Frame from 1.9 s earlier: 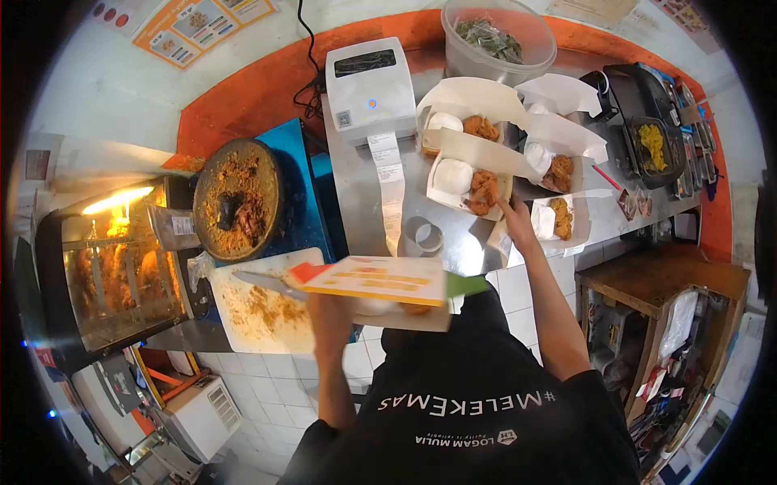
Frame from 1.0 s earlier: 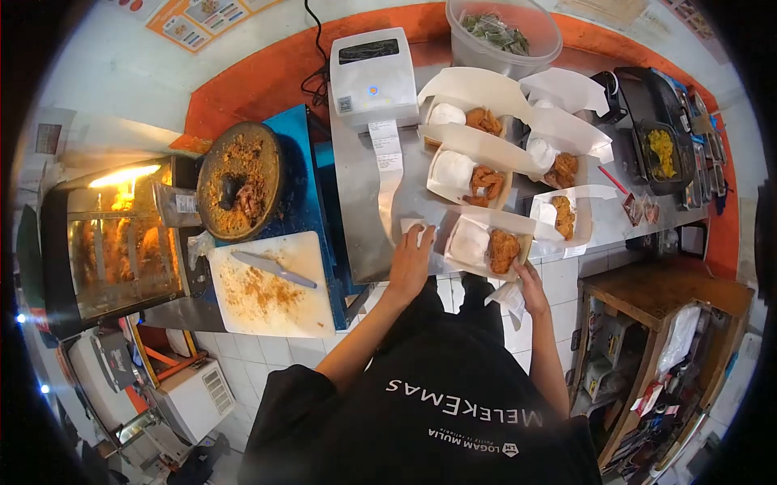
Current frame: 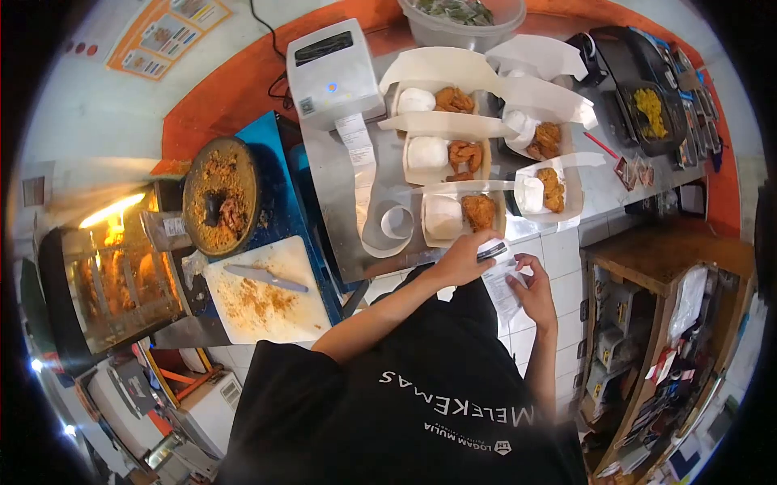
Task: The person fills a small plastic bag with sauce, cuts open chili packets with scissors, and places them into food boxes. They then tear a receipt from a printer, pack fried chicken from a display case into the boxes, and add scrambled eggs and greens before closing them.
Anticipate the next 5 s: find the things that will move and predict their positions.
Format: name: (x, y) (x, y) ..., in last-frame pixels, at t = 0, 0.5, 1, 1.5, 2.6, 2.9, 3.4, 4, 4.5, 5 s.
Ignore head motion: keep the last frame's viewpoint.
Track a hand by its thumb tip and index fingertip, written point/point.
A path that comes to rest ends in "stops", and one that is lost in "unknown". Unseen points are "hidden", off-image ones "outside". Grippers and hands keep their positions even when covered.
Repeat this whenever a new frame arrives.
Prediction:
white paper receipt: (501, 279) (500, 247) (487, 250) (483, 242) (483, 242) (483, 242) hidden hidden hidden hidden
orange chili packet: hidden hidden hidden hidden hidden hidden hidden (682, 118) (706, 122) (694, 121)
orange chili packet: hidden hidden hidden hidden hidden hidden hidden (681, 119) (700, 119) (696, 128)
left hand: (493, 260)/(500, 239) (465, 241)/(475, 234) (466, 236)/(474, 227) (500, 269)/(503, 258) (490, 329)/(476, 319) (482, 348)/(473, 339) (510, 265)/(502, 257) (614, 205)/(605, 201) (713, 140)/(710, 134) (690, 126)/(685, 124)
right hand: (509, 279)/(517, 267) (514, 260)/(515, 233) (499, 249)/(502, 225) (576, 245)/(576, 246) (630, 159)/(630, 158) (630, 162)/(630, 157) (674, 181)/(673, 179) (684, 124)/(685, 129) (704, 122)/(706, 121) (698, 130)/(700, 129)

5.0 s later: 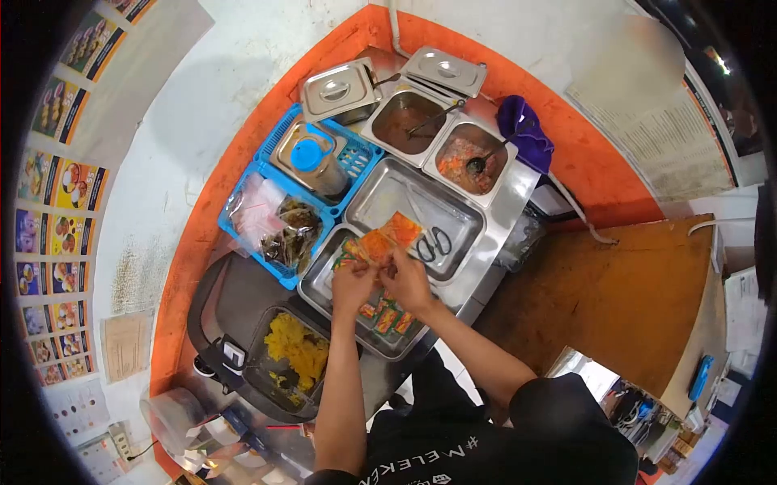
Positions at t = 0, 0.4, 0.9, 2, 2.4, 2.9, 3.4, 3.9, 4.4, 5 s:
orange chili packet: (375, 246) (371, 253) (371, 251) (378, 257) (377, 255) (377, 253) (377, 252) (337, 317) (300, 478) outside
orange chili packet: (402, 229) (396, 238) (394, 233) (410, 240) (409, 243) (406, 240) (399, 234) (417, 241) stops
black-handled scissors: (427, 234) (436, 242) (449, 254) (424, 275) (427, 277) (418, 268) (409, 257) (446, 228) hidden hidden
left hand: (373, 265)/(366, 268) (365, 271)/(362, 266) (364, 265)/(359, 258) (369, 268)/(356, 254) (371, 266)/(359, 251) (371, 267)/(361, 249) (372, 265)/(372, 250) (322, 332)/(317, 312) outside outside
right hand: (381, 272)/(387, 261) (434, 243)/(431, 234) (458, 272)/(449, 252) (429, 282)/(420, 287) (431, 283)/(422, 288) (418, 275)/(413, 282) (407, 261)/(407, 271) (449, 244)/(459, 233) (436, 227)/(442, 222) (310, 454)/(310, 449)

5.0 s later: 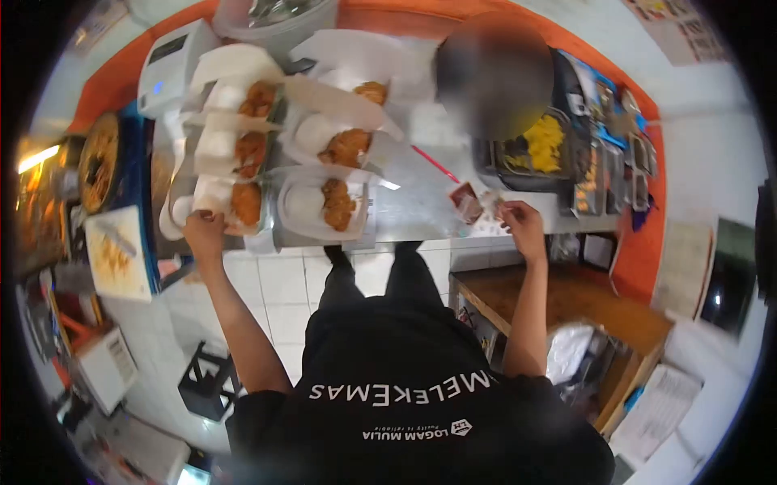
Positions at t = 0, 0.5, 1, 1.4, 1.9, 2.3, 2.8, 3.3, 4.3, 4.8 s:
orange chili packet: (327, 223) (229, 226) stops
small bag of dark sauce: (465, 199) (465, 197) (471, 197) (469, 200) (460, 200) (473, 186) (364, 115) (214, 131) (243, 141) (256, 131)
left hand: (217, 211)/(211, 216) (260, 255)/(255, 255) (324, 307)/(326, 303) (336, 299)/(340, 288) (316, 309)/(313, 301) (317, 325)/(318, 320) (294, 325)/(300, 324) (232, 301)/(233, 298) (262, 278)/(263, 268) (255, 281)/(263, 280)
right hand: (504, 212)/(503, 208) (483, 206)/(484, 197) (501, 195)/(499, 196) (503, 214)/(504, 209) (473, 185)/(477, 182) (482, 182)/(483, 182) (376, 106)/(381, 106) (200, 121)/(206, 120) (221, 138)/(229, 136) (232, 129)/(239, 126)

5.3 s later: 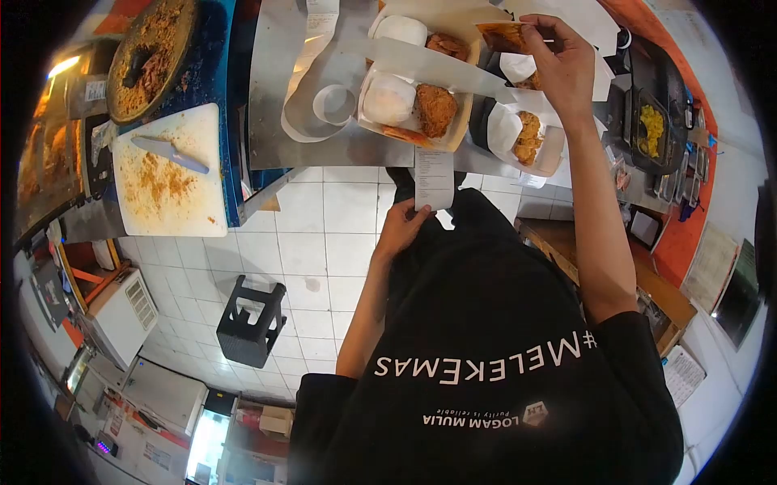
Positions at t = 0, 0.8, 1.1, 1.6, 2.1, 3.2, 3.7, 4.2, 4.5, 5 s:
white paper receipt: (433, 178) (431, 180) (429, 183) (429, 186) (406, 166) hidden hidden hidden hidden hidden
small bag of dark sauce: (501, 36) (484, 33) (458, 42) (441, 52) (441, 52) hidden hidden hidden hidden hidden
small clear zip bag: hidden hidden hidden hidden hidden (693, 100) (706, 218) (708, 221) (717, 206) (723, 202)
left hand: (429, 207)/(430, 204) (424, 209)/(426, 211) (421, 211)/(422, 215) (421, 207)/(420, 210) (463, 227)/(454, 222) (633, 236)/(623, 226) (705, 222)/(709, 216) (709, 219)/(711, 216) (718, 206)/(720, 205) (721, 206)/(725, 200)
right hand: (525, 27)/(522, 19) (516, 25)/(516, 24) (511, 13)/(512, 12) (585, 65)/(583, 60) (666, 215)/(664, 213) (694, 101)/(692, 100) (705, 219)/(703, 218) (709, 220)/(706, 220) (714, 210)/(711, 210) (723, 203)/(724, 202)

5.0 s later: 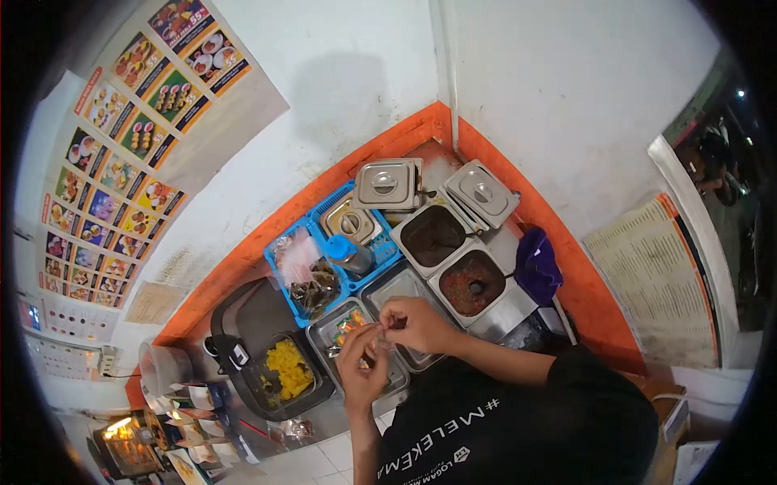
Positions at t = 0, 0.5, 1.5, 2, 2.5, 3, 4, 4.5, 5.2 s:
small clear zip bag: (380, 339) (365, 331) (371, 339) (379, 338) (384, 332) (383, 331) (436, 167) (470, 163) (471, 159)
steel pan lid: (481, 192) (476, 192) (424, 237) hidden hidden hidden hidden hidden hidden
steel pan lid: hidden hidden (483, 183) (432, 240) stops
black-handled sauce ladle: hidden hidden hidden (479, 189) (476, 193) (498, 206) (505, 183) (510, 163) (512, 157)
left hand: (388, 349)/(376, 332) (379, 334)/(358, 316) (383, 347)/(364, 327) (392, 345)/(376, 321) (399, 340)/(383, 315) (397, 341)/(381, 315) (447, 180)/(439, 151) (482, 173)/(467, 145) (484, 167)/(464, 138)
right hand: (388, 336)/(388, 332) (483, 192)/(485, 185) (486, 190)/(487, 184) (461, 214)/(467, 212) (486, 190)/(485, 186) (503, 206)/(502, 206) (531, 194)/(531, 194) (544, 175)/(544, 177) (544, 167)/(545, 167)

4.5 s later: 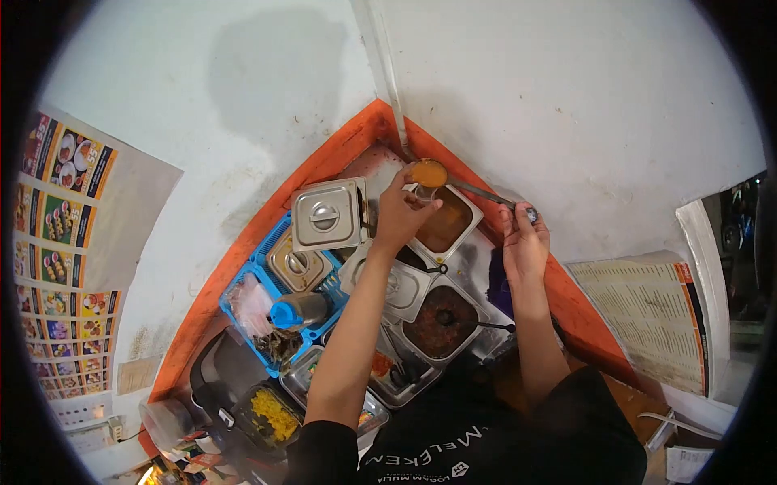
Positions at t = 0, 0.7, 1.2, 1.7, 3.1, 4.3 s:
small clear zip bag: (421, 192) (423, 188) (423, 188) (419, 188) outside outside
left hand: (439, 205)/(416, 167) (441, 198)/(411, 158) (441, 198)/(412, 155) (434, 200)/(410, 167) outside outside
right hand: (521, 205)/(521, 205) (523, 204)/(524, 202) (509, 223)/(513, 220) (517, 210)/(519, 209) outside outside

